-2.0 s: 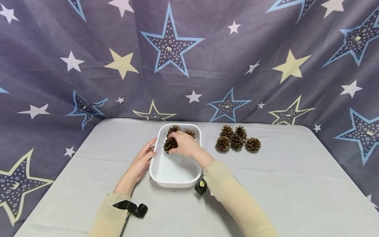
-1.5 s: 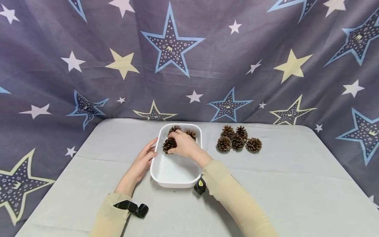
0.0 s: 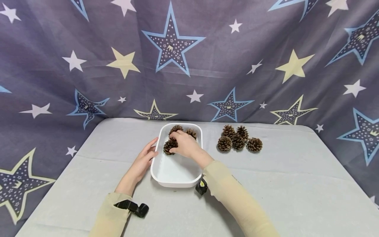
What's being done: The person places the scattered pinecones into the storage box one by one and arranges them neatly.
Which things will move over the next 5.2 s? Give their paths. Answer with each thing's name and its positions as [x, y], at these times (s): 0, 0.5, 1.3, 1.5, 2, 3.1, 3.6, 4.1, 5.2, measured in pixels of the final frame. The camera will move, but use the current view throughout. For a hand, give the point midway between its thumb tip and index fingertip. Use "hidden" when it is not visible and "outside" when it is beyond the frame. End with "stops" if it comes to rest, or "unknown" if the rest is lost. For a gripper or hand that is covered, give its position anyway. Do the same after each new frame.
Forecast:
right hand: [166, 143] [172, 142] [191, 137] [195, 136] [208, 136] [218, 138] [218, 140] [218, 141] [215, 140]

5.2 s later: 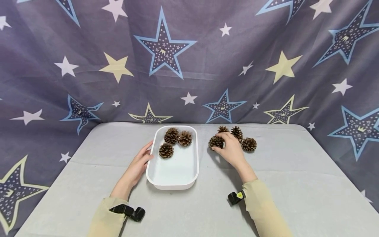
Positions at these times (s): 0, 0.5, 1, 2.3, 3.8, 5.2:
brown pinecone: [216, 143] [212, 139] [203, 136] [183, 144] [182, 148] [182, 149]
right hand: [210, 140] [206, 136] [197, 133] [178, 141] [177, 145] [189, 141]

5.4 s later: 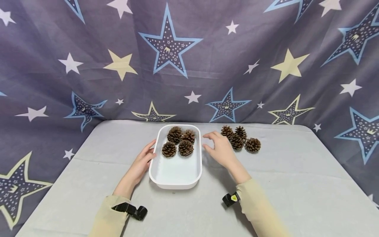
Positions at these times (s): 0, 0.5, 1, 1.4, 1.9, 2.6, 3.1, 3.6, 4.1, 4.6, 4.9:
brown pinecone: [253, 145] [253, 145] [253, 145] hidden hidden [252, 143] [252, 143] [253, 143] [255, 140] [252, 134] [249, 133]
right hand: [199, 140] [215, 138] [224, 135] [229, 136] [234, 137] [245, 137] [247, 140] [248, 141] [249, 138] [245, 132] [241, 130]

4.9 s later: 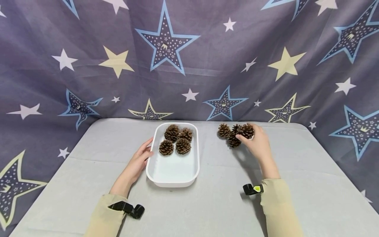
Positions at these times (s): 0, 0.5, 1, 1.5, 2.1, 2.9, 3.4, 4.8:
brown pinecone: [246, 132] [236, 133] [225, 135] [214, 137] [202, 136] [184, 144] [174, 151] [164, 159]
right hand: [238, 128] [228, 129] [218, 132] [208, 133] [195, 133] [178, 141] [168, 150] [159, 159]

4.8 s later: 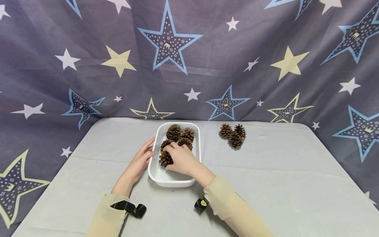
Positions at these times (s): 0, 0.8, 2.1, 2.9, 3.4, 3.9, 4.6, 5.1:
right hand: [161, 158] [161, 158] [168, 152] [198, 139] [217, 133] [228, 132] [234, 134] [235, 136]

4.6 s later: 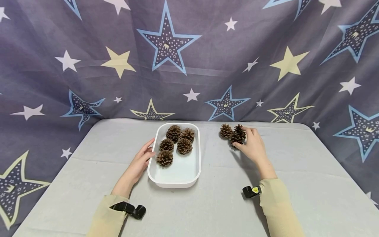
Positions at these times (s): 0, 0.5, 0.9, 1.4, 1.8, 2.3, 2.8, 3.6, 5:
brown pinecone: [236, 140] [236, 140] [236, 139] [236, 139] [237, 140] [237, 139] [235, 136] [223, 137] [198, 140]
right hand: [234, 135] [235, 136] [233, 137] [232, 138] [232, 138] [233, 137] [231, 135] [217, 135] [193, 138]

